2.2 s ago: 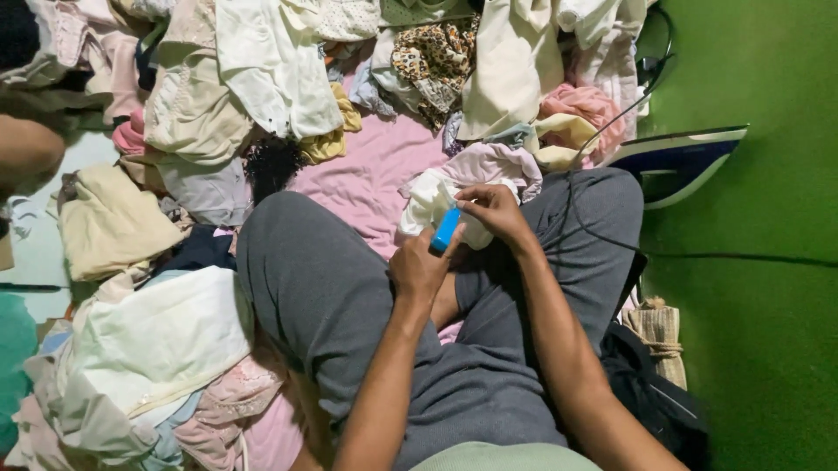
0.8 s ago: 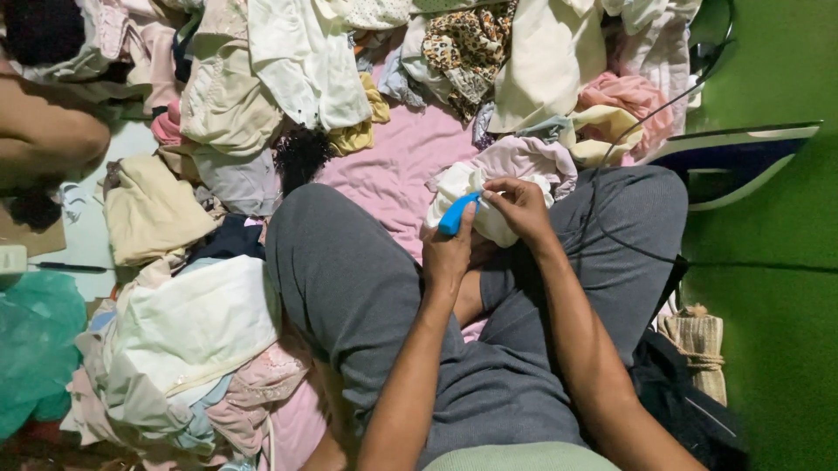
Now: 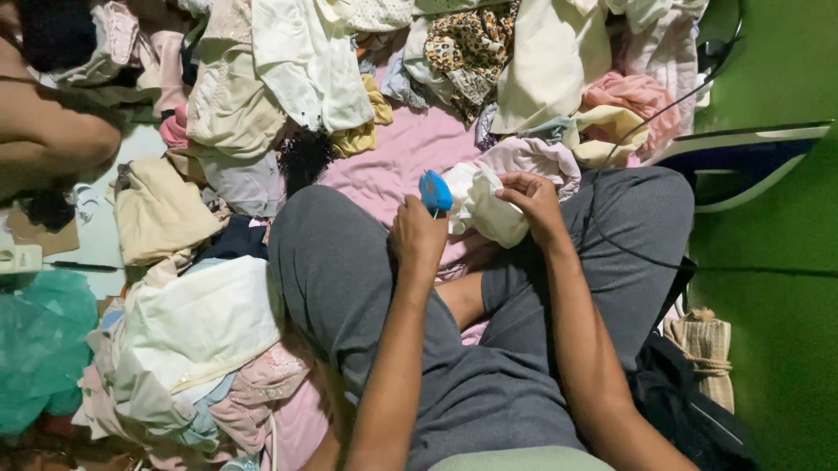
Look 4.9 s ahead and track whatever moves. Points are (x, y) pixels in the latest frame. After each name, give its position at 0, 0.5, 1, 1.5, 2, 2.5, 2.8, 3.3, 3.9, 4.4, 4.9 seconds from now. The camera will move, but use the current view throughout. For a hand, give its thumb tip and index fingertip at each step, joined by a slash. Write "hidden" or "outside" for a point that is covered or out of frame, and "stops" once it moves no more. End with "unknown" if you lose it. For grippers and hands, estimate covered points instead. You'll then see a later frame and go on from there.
blue tagging gun: (435, 194) (413, 191) stops
left hand: (446, 205)/(422, 207) (352, 172)/(361, 165) (312, 145)/(312, 143) (307, 139)/(311, 138) (272, 114)/(273, 113) (265, 122)/(265, 122) (253, 118)/(256, 122) (240, 109)/(238, 107) (355, 117)/(357, 120) (459, 150)/(454, 142) (480, 177)/(483, 171)
right hand: (492, 193)/(495, 180) (490, 196)/(495, 181) (484, 198)/(490, 180) (484, 200)/(490, 182) (484, 200)/(491, 182) (482, 204)/(487, 186) (480, 205)/(486, 185) (479, 206)/(484, 185) (478, 202)/(484, 183) (488, 195)/(486, 192) (488, 195)/(488, 192)

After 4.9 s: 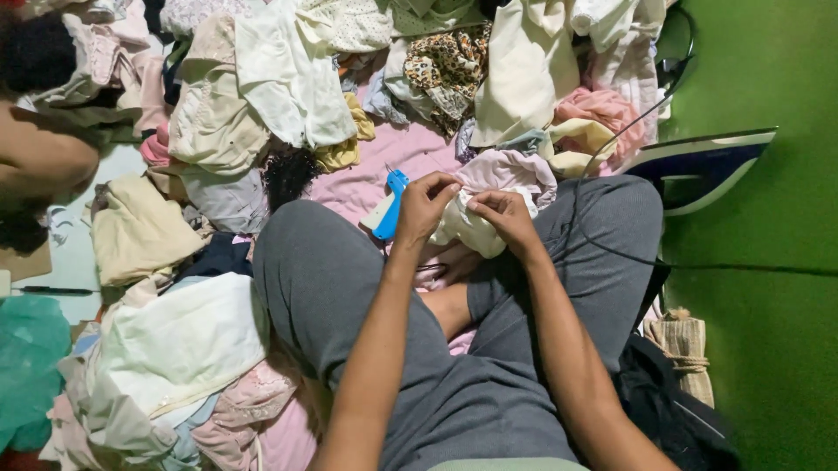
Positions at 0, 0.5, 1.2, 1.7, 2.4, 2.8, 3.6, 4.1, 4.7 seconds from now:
left hand: (460, 186)/(462, 180) (468, 202)/(471, 199) (450, 193)/(452, 194) (458, 214)/(457, 217) (460, 215)/(461, 216) (460, 216)/(462, 219) (462, 217)/(462, 218) (459, 213)/(459, 214) (464, 218)/(463, 218)
right hand: (469, 203)/(469, 201) (470, 203)/(471, 201) (469, 228)/(467, 219) (472, 226)/(471, 223) (469, 231)/(471, 226) (469, 230)/(471, 224) (474, 220)/(476, 223) stops

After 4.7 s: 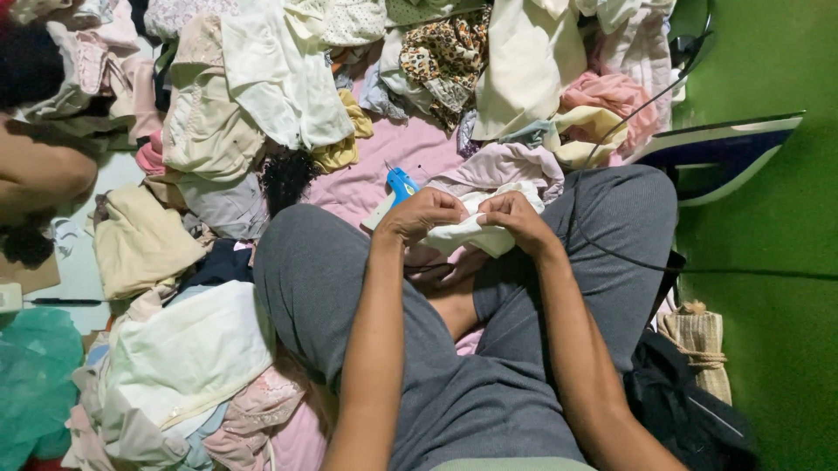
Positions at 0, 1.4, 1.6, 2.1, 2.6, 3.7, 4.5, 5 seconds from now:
small white garment: (469, 228) (470, 231) (470, 231) (463, 224) (464, 227) (458, 217) (480, 210) (480, 210)
left hand: (465, 217)/(464, 217) (463, 217)/(468, 217) (467, 217)/(471, 218) (458, 202)/(456, 208) (463, 205)/(463, 206) (455, 167)/(461, 157) stops
right hand: (475, 219)/(479, 223) (478, 227)/(479, 225) (477, 226)/(479, 223) (469, 225)/(480, 201) (473, 214)/(473, 212) (457, 149)/(458, 143) (569, 146)/(564, 139) (557, 141)/(558, 133)

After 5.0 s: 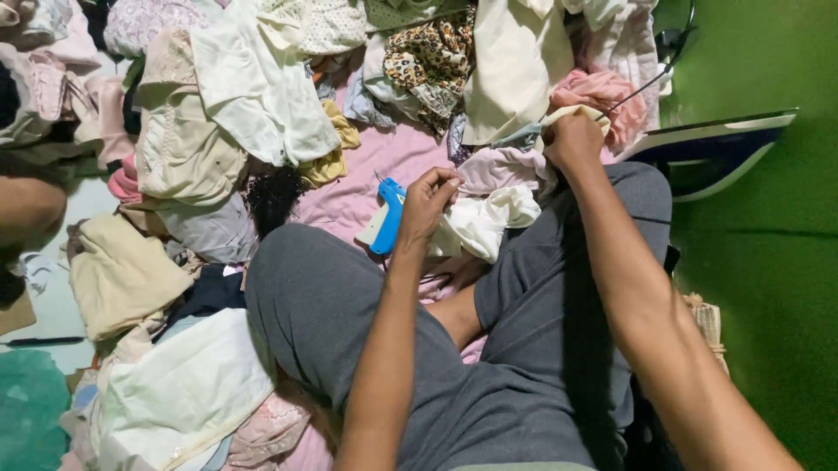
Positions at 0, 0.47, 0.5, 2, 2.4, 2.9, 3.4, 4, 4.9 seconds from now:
right hand: (552, 143)/(552, 134) (553, 139)/(557, 140) (555, 139)/(557, 140) (588, 133)/(593, 129) (596, 128)/(594, 115) (573, 139)/(575, 135) (557, 140)/(564, 133) (574, 146)/(581, 137) (590, 142)/(611, 123)

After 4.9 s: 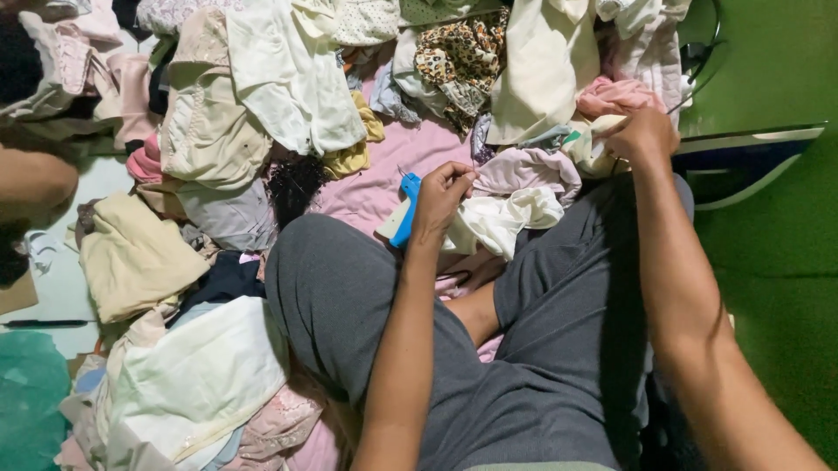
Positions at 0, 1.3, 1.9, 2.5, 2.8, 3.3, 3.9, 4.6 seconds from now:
left hand: (472, 175)/(476, 172) (501, 195)/(503, 190) (500, 194)/(497, 195) (505, 201)/(499, 203) (505, 200)/(499, 200) stops
right hand: (610, 150)/(631, 133) (507, 203)/(510, 181) (517, 202)/(522, 185) (515, 205)/(521, 189) (514, 204)/(521, 189) (513, 207)/(516, 189) (517, 200)/(520, 187) (513, 196)/(519, 184)

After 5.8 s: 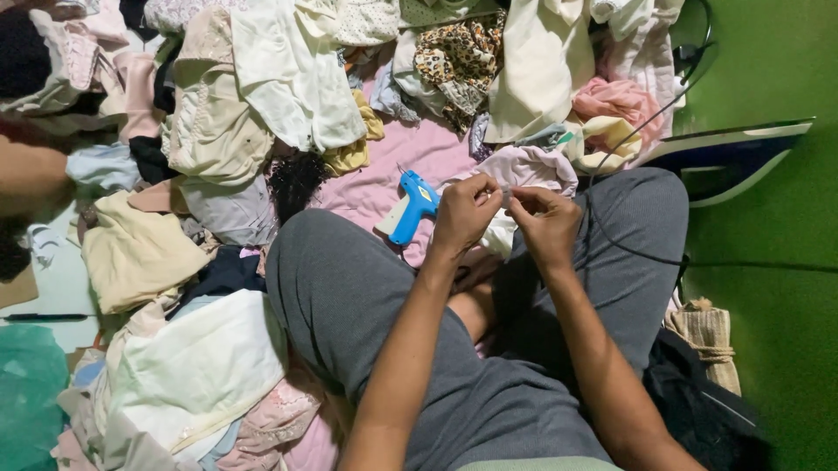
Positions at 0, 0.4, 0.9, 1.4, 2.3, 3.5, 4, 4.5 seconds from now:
left hand: (500, 196)/(500, 196) (504, 197)/(503, 198) (500, 196)/(499, 194) (510, 199)/(506, 200) (500, 206)/(501, 200) (484, 200)/(486, 170) (494, 194)/(493, 185) (495, 195)/(489, 181)
right hand: (508, 198)/(508, 184) (507, 203)/(508, 187) (507, 198)/(503, 187) (504, 203)/(509, 197) (529, 198)/(531, 198) (500, 200)/(499, 187) stops

